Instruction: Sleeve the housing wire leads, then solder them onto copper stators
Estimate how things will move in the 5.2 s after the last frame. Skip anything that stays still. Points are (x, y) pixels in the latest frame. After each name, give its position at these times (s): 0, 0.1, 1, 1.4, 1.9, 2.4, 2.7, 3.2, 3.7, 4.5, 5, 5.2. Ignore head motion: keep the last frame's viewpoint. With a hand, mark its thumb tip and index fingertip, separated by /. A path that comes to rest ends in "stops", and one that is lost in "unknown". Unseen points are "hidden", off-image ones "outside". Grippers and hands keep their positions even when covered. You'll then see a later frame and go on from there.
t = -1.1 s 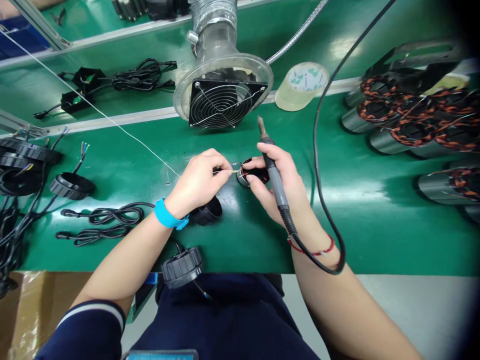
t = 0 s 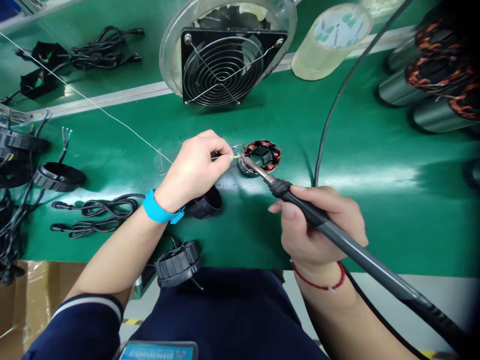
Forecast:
soldering iron: (337, 236) (336, 235) (332, 227) (287, 178) (271, 182) (275, 179) (286, 180) (295, 183) (268, 178) (338, 245) stops
copper-wound stator: (260, 158) (260, 158) (260, 158) (253, 160) (251, 157) (252, 157) (254, 157) (253, 158) (246, 153) (256, 155) stops
thin silver solder wire: (120, 123) (122, 124) (125, 126) (120, 123) (115, 115) (112, 104) (110, 106) (116, 101) (113, 111) (136, 117) stops
left hand: (229, 157)/(232, 166) (230, 157)/(231, 166) (229, 156)/(231, 164) (227, 155)/(231, 164) (229, 155)/(234, 161) (235, 157)/(240, 162) (247, 165)/(244, 167) (231, 165)/(233, 173) (225, 161)/(229, 168) (228, 163)/(228, 174) stops
right hand: (275, 205)/(289, 190) (273, 205)/(287, 190) (279, 200)/(296, 179) (256, 167)/(257, 131) (246, 169)/(250, 142) (246, 168)/(251, 140) (245, 169)/(258, 136) (254, 174)/(259, 145) (244, 165)/(241, 139) (281, 216)/(292, 201) (280, 217)/(290, 201) (283, 217)/(294, 200)

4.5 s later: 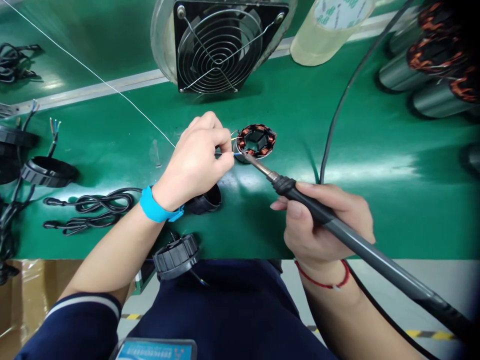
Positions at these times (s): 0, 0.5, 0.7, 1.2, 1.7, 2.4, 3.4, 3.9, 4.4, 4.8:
soldering iron: (341, 230) (339, 231) (341, 231) (353, 215) (273, 155) (264, 163) (268, 153) (250, 155) (269, 156) outside
copper-wound stator: (255, 143) (255, 143) (255, 143) (255, 143) (247, 143) (248, 156) (245, 157) (232, 149) (246, 146) (158, 119)
black housing with cable and leads: (203, 200) (203, 199) (203, 198) (203, 198) (200, 197) (192, 183) (195, 196) (204, 205) (202, 203) (130, 139)
thin silver solder wire: (127, 102) (131, 106) (131, 105) (124, 100) (109, 93) (70, 108) outside hidden (8, 45) outside
left hand: (226, 152)/(226, 164) (226, 152)/(227, 163) (225, 152)/(227, 163) (225, 151)/(225, 163) (225, 152)/(225, 161) (217, 143)/(211, 148) (241, 161)/(219, 164) (254, 159)/(220, 168) (242, 149)/(222, 167) (114, 96)/(118, 112)
right hand: (282, 204)/(293, 188) (280, 204)/(291, 188) (283, 205)/(296, 185) (294, 189)/(318, 156) (249, 154)/(244, 122) (243, 166)/(242, 128) (252, 157)/(251, 113) (239, 163)/(231, 127) (255, 150)/(249, 122) outside

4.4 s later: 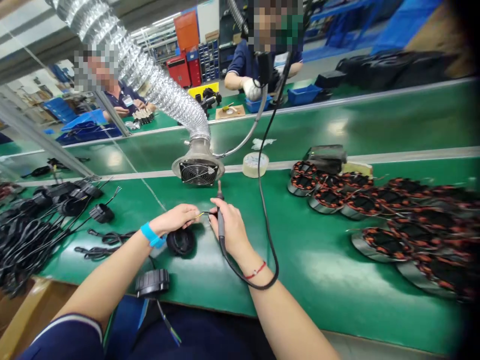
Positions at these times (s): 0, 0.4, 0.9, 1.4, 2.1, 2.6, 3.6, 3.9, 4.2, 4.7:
soldering iron: (221, 220) (355, 248) (297, 219) (200, 231) (207, 237) (214, 239) (215, 237) (230, 229) (233, 229) (214, 242)
copper-wound stator: (214, 214) (174, 193) (177, 187) stops
copper-wound stator: hidden hidden (285, 212) (188, 225) (198, 230) (203, 231) (205, 230) (219, 223) stops
black housing with cable and leads: (181, 241) (157, 200) (165, 200) stops
black housing with cable and leads: (153, 283) (153, 283) (153, 283) (153, 283) (153, 283) (153, 283) (153, 283) (162, 267) (173, 253) (171, 240)
thin silver solder wire: (139, 173) (120, 170) (124, 182) (127, 179) (130, 183) (138, 180) (137, 187) (135, 191) (142, 184) (132, 189)
left hand: (205, 213)/(198, 222) (157, 180)/(156, 187) (180, 193)/(191, 201) (181, 197)/(194, 203) (191, 211)/(188, 220) (199, 214)/(197, 224) (198, 232)/(199, 244) (165, 264)/(177, 262) (174, 240)/(183, 243) (178, 224)/(184, 231)
right hand: (214, 216)/(210, 202) (324, 231)/(320, 217) (282, 216)/(283, 212) (188, 226)/(187, 213) (197, 238)/(195, 217) (202, 242)/(201, 220) (206, 240)/(203, 215) (218, 234)/(220, 207) (221, 228)/(223, 207) (198, 239)/(206, 218)

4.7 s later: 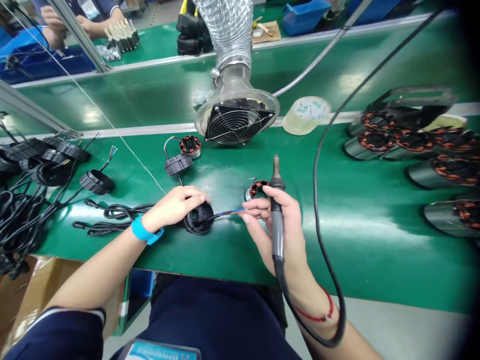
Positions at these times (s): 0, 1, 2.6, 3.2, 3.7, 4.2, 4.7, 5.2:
soldering iron: (277, 225) (275, 233) (332, 234) hidden hidden (328, 232) (290, 194) (279, 195)
black housing with cable and leads: (199, 217) (205, 232) (217, 204) stops
thin silver solder wire: (131, 150) (144, 141) (168, 136) (172, 140) (172, 140) (171, 140) (164, 134) (160, 132)
left hand: (206, 197)/(211, 204) (228, 214)/(226, 227) (240, 182)/(241, 188) stops
right hand: (245, 218)/(261, 192) (241, 225)/(261, 198) (296, 217)/(299, 205) unknown

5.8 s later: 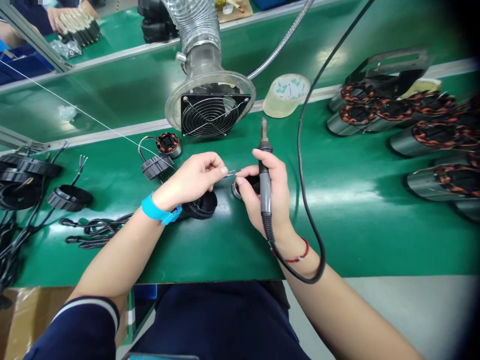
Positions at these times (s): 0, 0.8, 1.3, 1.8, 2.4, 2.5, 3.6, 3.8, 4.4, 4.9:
soldering iron: (265, 183) (278, 179) (276, 182) (262, 191) (297, 213) (298, 235) (296, 247) (298, 248) (271, 202) (244, 205)
copper-wound stator: (246, 187) (246, 187) (244, 190) (241, 189) (241, 186) (241, 186) (241, 186) (241, 186) (240, 186) (233, 187)
thin silver solder wire: (120, 135) (124, 125) (121, 131) (121, 125) (124, 132) (129, 136) (138, 141) (138, 141) (131, 138) (124, 137)
left hand: (228, 171)/(222, 177) (239, 174)/(231, 183) (241, 178)/(223, 191) (218, 184)/(218, 191) (213, 183)/(218, 190) (215, 183)/(218, 191) (217, 181)/(219, 189) stops
right hand: (238, 181)/(251, 152) (241, 178)/(259, 147) (240, 181)/(255, 149) (235, 190)/(238, 162) (260, 198)/(264, 175) (261, 215)/(273, 204) (255, 225)/(268, 214) (255, 224)/(268, 215) (242, 190)/(245, 165) (228, 193)/(229, 170)

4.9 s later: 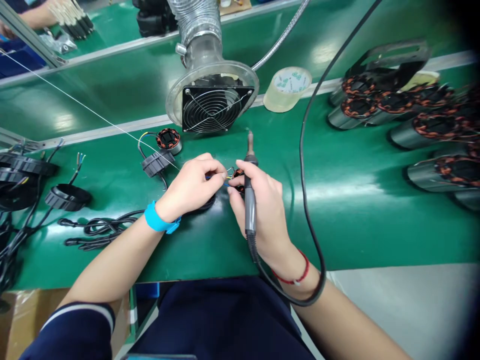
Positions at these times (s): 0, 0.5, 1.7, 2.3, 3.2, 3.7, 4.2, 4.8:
soldering iron: (250, 200) (270, 187) (319, 244) (311, 241) (310, 240) (305, 200) (266, 183) (259, 186)
copper-wound stator: (238, 182) (245, 182) (247, 175) (247, 175) (247, 175) (247, 175) (243, 174) (242, 195)
thin silver solder wire: (124, 132) (129, 116) (136, 139) (144, 142) (145, 143) (138, 139) (129, 135) (127, 116)
left hand: (222, 175)/(226, 183) (226, 178)/(228, 187) (221, 178)/(225, 185) (222, 178)/(225, 185) (222, 178)/(226, 184) (224, 176)/(226, 183) (218, 178)/(222, 172) (222, 179)/(222, 181)
right hand: (232, 188)/(234, 165) (236, 181)/(251, 150) (271, 222)/(288, 206) (264, 223)/(276, 208) (267, 219)/(280, 203) (262, 181)/(256, 163) (245, 180)/(240, 155) (240, 182)/(237, 159)

